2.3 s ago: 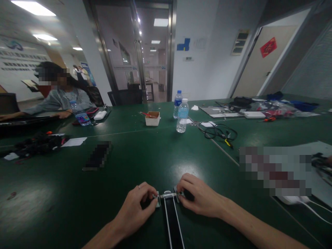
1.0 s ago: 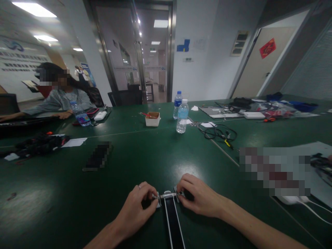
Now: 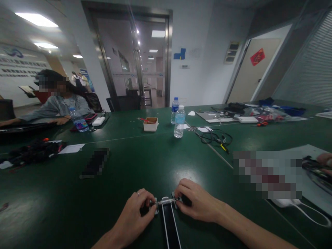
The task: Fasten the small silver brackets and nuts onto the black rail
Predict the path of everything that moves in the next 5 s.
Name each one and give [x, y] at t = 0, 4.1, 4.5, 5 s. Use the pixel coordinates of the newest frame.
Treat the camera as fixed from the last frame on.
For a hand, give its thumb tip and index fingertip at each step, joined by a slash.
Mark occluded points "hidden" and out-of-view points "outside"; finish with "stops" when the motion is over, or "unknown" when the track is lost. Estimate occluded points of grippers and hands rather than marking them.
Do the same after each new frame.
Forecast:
right hand: [179, 203]/[176, 201] [191, 141]/[188, 138] stops

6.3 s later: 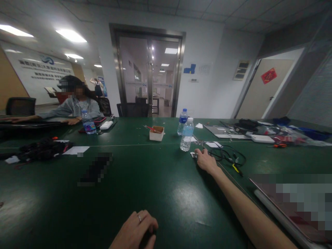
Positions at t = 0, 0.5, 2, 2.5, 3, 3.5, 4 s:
right hand: [199, 157]/[196, 152] [199, 157]/[206, 154] [214, 157]/[211, 159] [210, 163]/[207, 164] [214, 173]/[213, 171] [204, 160]/[202, 158] [201, 159]/[203, 157]

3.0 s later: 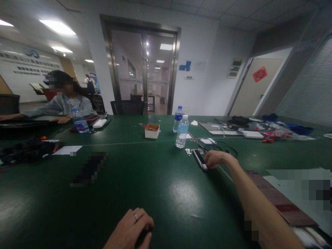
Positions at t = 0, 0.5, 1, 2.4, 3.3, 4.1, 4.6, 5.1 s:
black rail with silver edges: [201, 159] [200, 159] [199, 159] [194, 156] [191, 153] [193, 153] [192, 157] [195, 155]
right hand: [208, 168]/[206, 167] [198, 156]/[196, 155] [196, 155]/[197, 153] [191, 156]/[195, 157] [190, 158]/[194, 153] [191, 156]/[194, 152] [188, 154]/[189, 159] [193, 151]/[189, 155]

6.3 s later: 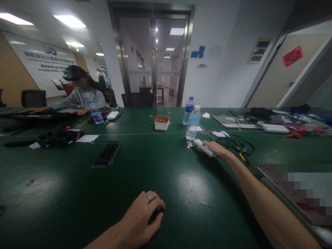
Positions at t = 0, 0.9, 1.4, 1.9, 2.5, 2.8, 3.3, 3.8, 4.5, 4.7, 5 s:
black rail with silver edges: [204, 148] [182, 184] [165, 214] [167, 213] [167, 213] [167, 213] [167, 214] [168, 220] stops
bunch of small silver brackets and nuts: [190, 145] [190, 145] [190, 145] [190, 145] [192, 143] [192, 143] [182, 156] [180, 169] stops
left hand: [158, 214]/[165, 212] [150, 192]/[152, 182] [155, 200]/[162, 201] [155, 205]/[164, 202] [155, 204]/[164, 202] [156, 204]/[164, 202] [156, 205]/[164, 204] [158, 207]/[166, 207] stops
right hand: [202, 144]/[201, 150] [181, 191]/[183, 184] [159, 211]/[174, 211] [198, 146]/[205, 140] [188, 147]/[191, 139] [187, 145]/[187, 140] [181, 159]/[178, 152] [184, 178]/[181, 162] [184, 171]/[183, 170] [186, 174]/[184, 172] [189, 177]/[186, 175]

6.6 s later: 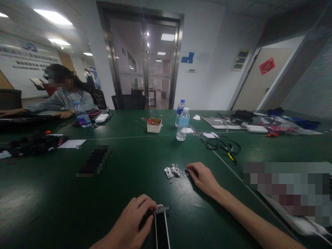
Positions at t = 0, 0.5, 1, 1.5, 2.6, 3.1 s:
small silver nut: hidden hidden [185, 174] [184, 178] [171, 208] [170, 209]
right hand: [190, 170]/[186, 170] [192, 170]/[188, 169] [189, 176]/[185, 174] [188, 180]/[186, 178] [175, 207]/[173, 210] [174, 210]/[171, 210]

